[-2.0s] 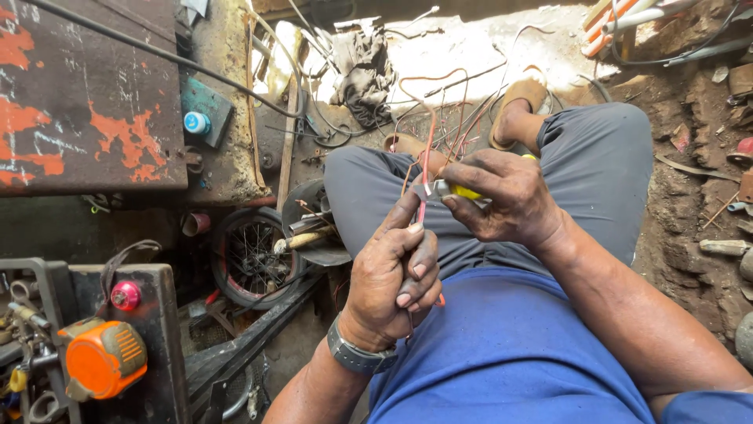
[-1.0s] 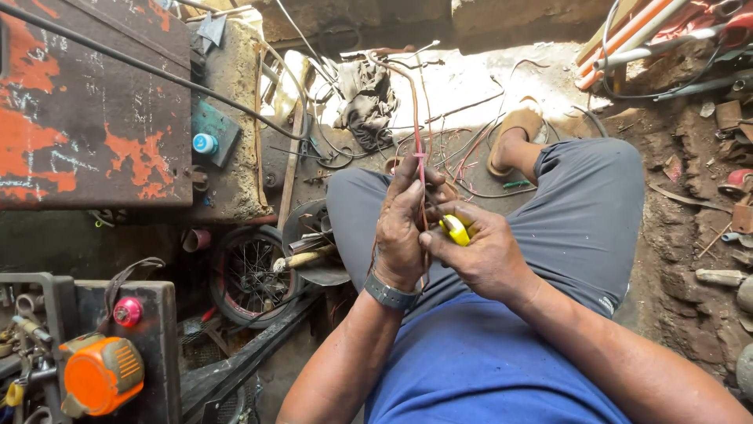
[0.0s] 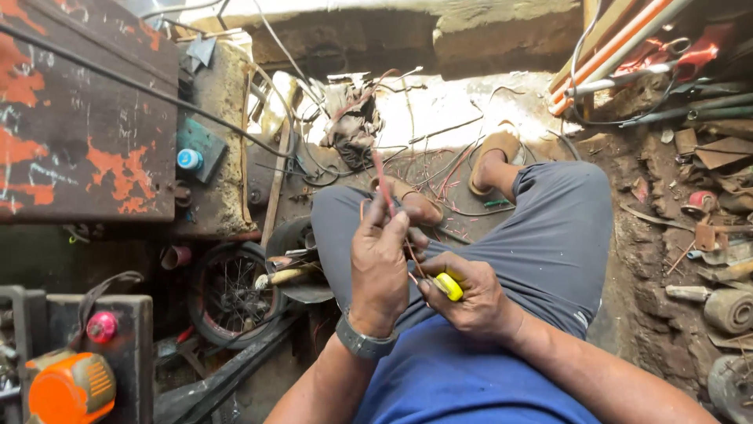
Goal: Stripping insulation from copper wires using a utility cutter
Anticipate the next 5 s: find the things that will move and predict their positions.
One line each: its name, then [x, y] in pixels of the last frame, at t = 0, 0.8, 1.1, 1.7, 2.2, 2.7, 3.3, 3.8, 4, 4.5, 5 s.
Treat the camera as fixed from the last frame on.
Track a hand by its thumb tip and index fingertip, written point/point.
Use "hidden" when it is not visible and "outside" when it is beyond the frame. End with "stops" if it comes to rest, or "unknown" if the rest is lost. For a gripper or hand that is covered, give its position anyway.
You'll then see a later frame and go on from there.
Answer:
yellow utility cutter: [447, 285] [513, 207] [521, 165] [506, 239] [465, 254] [439, 247] [440, 240] [541, 157] [499, 178] [453, 246] [441, 263]
red insulated copper wire: [386, 194] [489, 250] [476, 232] [418, 206] [401, 209] [407, 209] [408, 209] [410, 231] [399, 228] [398, 232] [411, 229]
left hand: [402, 215]/[389, 180] [449, 297]/[480, 270] [439, 275]/[461, 245] [405, 251]/[416, 210] [390, 255]/[396, 210] [393, 262]/[401, 217] [395, 257]/[402, 213] [392, 303]/[408, 251] [386, 279]/[403, 237] [389, 278]/[399, 233] [395, 276]/[409, 233]
right hand: [422, 282]/[414, 271] [521, 222]/[527, 214] [525, 198]/[519, 186] [488, 201]/[476, 210] [456, 268]/[451, 232] [426, 258]/[422, 231] [429, 248]/[426, 225] [533, 158]/[538, 145] [491, 186]/[489, 162] [433, 250]/[434, 225] [425, 267]/[422, 247]

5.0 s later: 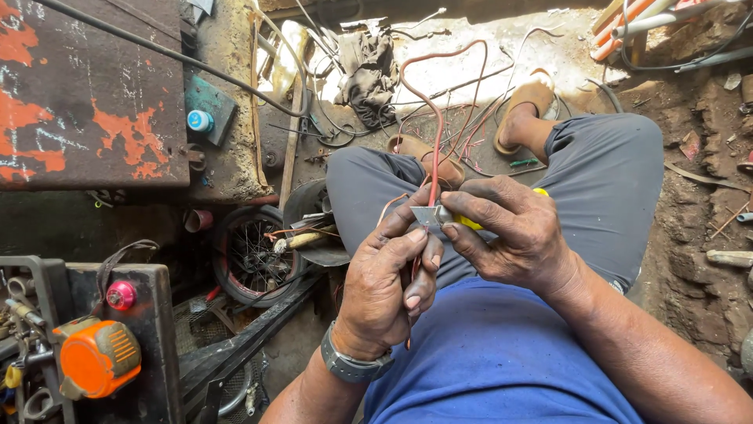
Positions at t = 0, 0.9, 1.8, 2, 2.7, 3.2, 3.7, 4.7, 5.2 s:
yellow utility cutter: [467, 219] [564, 93] [478, 215] [474, 219] [557, 123] [475, 216] [473, 215] [506, 183] [494, 213]
red insulated copper wire: [434, 183] [432, 193] [442, 176] [444, 178] [471, 211] [441, 180] [444, 177] [454, 181] [452, 174]
left hand: [416, 233]/[432, 187] [412, 265]/[429, 210] [428, 238]/[437, 184] [430, 241]/[440, 185] [452, 288]/[469, 223] [428, 245]/[439, 188] [432, 239]/[446, 181] [443, 230]/[452, 182] [435, 224]/[448, 173]
right hand: [448, 224]/[446, 202] [546, 85]/[544, 82] [458, 222]/[458, 194] [456, 225]/[454, 200] [531, 116]/[539, 107] [455, 221]/[456, 194] [452, 218]/[452, 196] [480, 179]/[482, 160] [472, 216]/[475, 186]

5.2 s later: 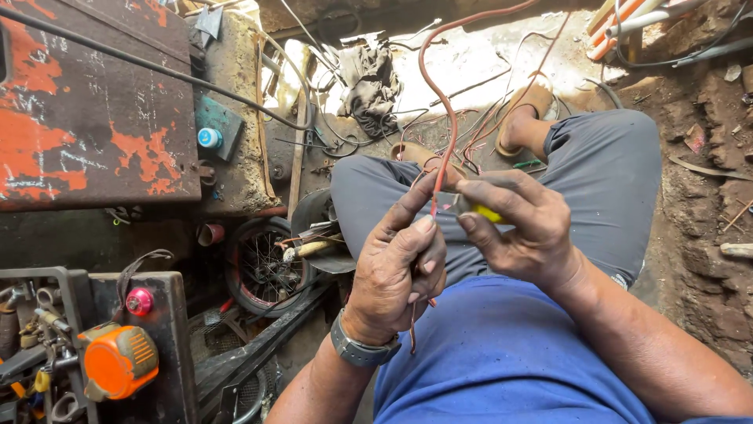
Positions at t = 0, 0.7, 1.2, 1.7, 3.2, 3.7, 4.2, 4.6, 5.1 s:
yellow utility cutter: [485, 211] [471, 206] [553, 104] [505, 180] [517, 138] [458, 215] [483, 238] [483, 240] [528, 185]
red insulated copper wire: [441, 174] [443, 172] [457, 207] [447, 194] [435, 170] [425, 147] [466, 157] [473, 149] [463, 167]
left hand: [426, 224]/[438, 173] [431, 223]/[443, 169] [439, 271]/[454, 216] [433, 250]/[447, 188] [399, 201]/[431, 154] [398, 160]/[417, 118] [433, 137]/[455, 113] [417, 134]/[456, 126] [448, 195]/[460, 159]
right hand: [464, 214]/[465, 185] [452, 208]/[451, 184] [529, 96]/[530, 88] [476, 179]/[480, 158] [497, 135]/[486, 128] [432, 225]/[438, 218] [460, 241]/[458, 238] [457, 246]/[466, 255] [511, 163]/[516, 134]

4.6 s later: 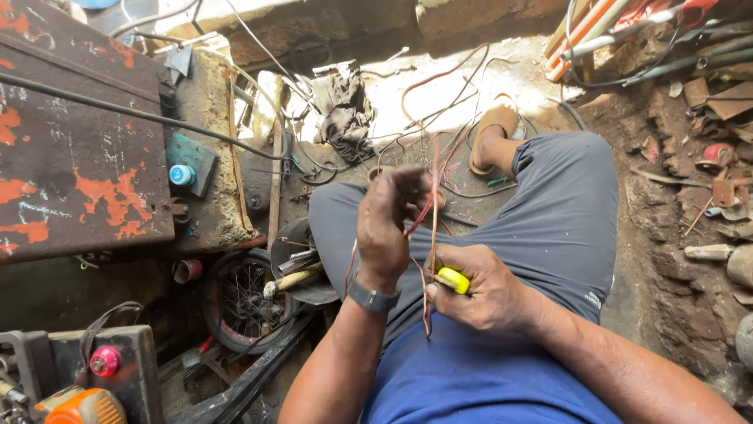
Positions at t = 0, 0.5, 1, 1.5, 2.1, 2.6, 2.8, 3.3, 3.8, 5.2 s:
yellow utility cutter: [452, 280] [491, 219] [515, 223] [517, 233] [519, 211] [496, 223] [482, 266] [479, 245] [445, 253] [500, 162]
red insulated copper wire: [434, 191] [427, 208] [456, 246] [484, 282] [487, 258] [407, 212] [395, 208] [402, 216] [406, 211] [393, 221]
left hand: [380, 179]/[418, 167] [415, 237]/[423, 200] [431, 275]/[456, 247] [437, 322]/[470, 296] [432, 315]/[466, 278] [393, 250]/[403, 210] [388, 249]/[391, 206] [388, 265]/[395, 222] [392, 259]/[398, 215] [381, 273]/[396, 228]
right hand: [427, 288]/[437, 296] [473, 200]/[475, 171] [500, 208]/[489, 204] [520, 278]/[532, 244] [527, 229]/[525, 203] [470, 180]/[466, 193] [478, 242]/[458, 233] [461, 252]/[458, 221] [429, 257]/[421, 236] [481, 162]/[481, 144]

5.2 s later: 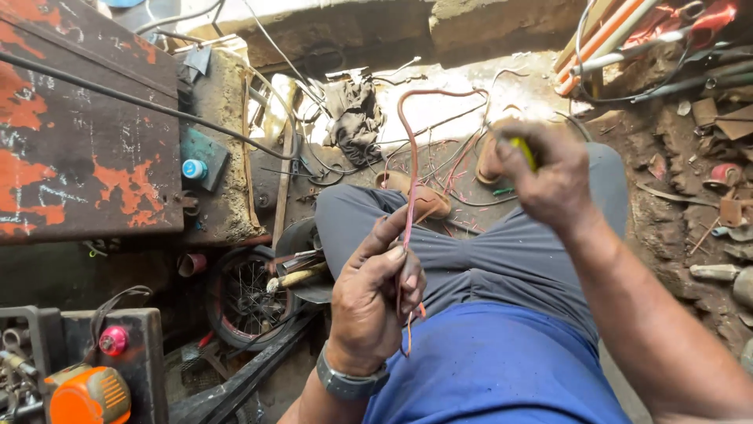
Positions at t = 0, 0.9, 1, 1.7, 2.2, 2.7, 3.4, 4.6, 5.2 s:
yellow utility cutter: [520, 151] [470, 219] [465, 212] [451, 245] [489, 264] [444, 289] [503, 192] [527, 188] [561, 217]
red insulated copper wire: [412, 200] [427, 188] [425, 189] [416, 185] [417, 203] [396, 218] [455, 222] [463, 192] [468, 248]
left hand: [397, 251]/[414, 208] [411, 246]/[421, 209] [410, 247]/[413, 203] [408, 195]/[398, 156] [390, 177]/[390, 162] [382, 179]/[392, 160] [441, 234]/[451, 229] [454, 202]/[442, 203] [435, 264]/[448, 257]
right hand: [500, 150]/[502, 132] [447, 222]/[443, 197] [442, 211]/[435, 194] [421, 234]/[427, 243] [458, 273]/[452, 278] [423, 290]/[422, 278] [468, 215]/[501, 216] [495, 194]/[496, 192] [585, 218]/[545, 233]

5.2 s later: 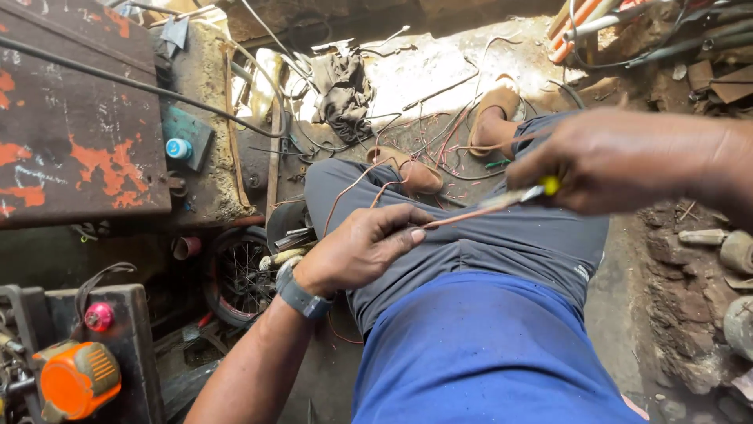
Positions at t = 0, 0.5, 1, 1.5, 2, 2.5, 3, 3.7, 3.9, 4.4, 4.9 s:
yellow utility cutter: [546, 186] [565, 120] [523, 157] [483, 232] [469, 234] [468, 232] [469, 224] [481, 223] [465, 231] [465, 236] [578, 102]
red insulated copper wire: [453, 219] [495, 221] [417, 187] [421, 182] [435, 189] [441, 187] [442, 182] [428, 193] [432, 192] [438, 197] [447, 209]
left hand: [420, 235]/[432, 229] [450, 284]/[472, 267] [404, 240]/[422, 212] [413, 235]/[427, 199] [425, 238]/[436, 198] [432, 240]/[443, 197] [433, 236]/[443, 194] [419, 249]/[431, 206] [423, 249]/[435, 201] [428, 253]/[442, 206] [427, 282]/[443, 233]
right hand: [570, 186]/[530, 203] [550, 172]/[528, 161] [485, 144]/[475, 144] [463, 239]/[456, 210] [451, 237]/[445, 213] [455, 233]/[451, 215] [455, 226]/[450, 207] [467, 227]/[463, 203] [454, 237]/[446, 211] [452, 239]/[445, 218] [567, 101]/[560, 94]

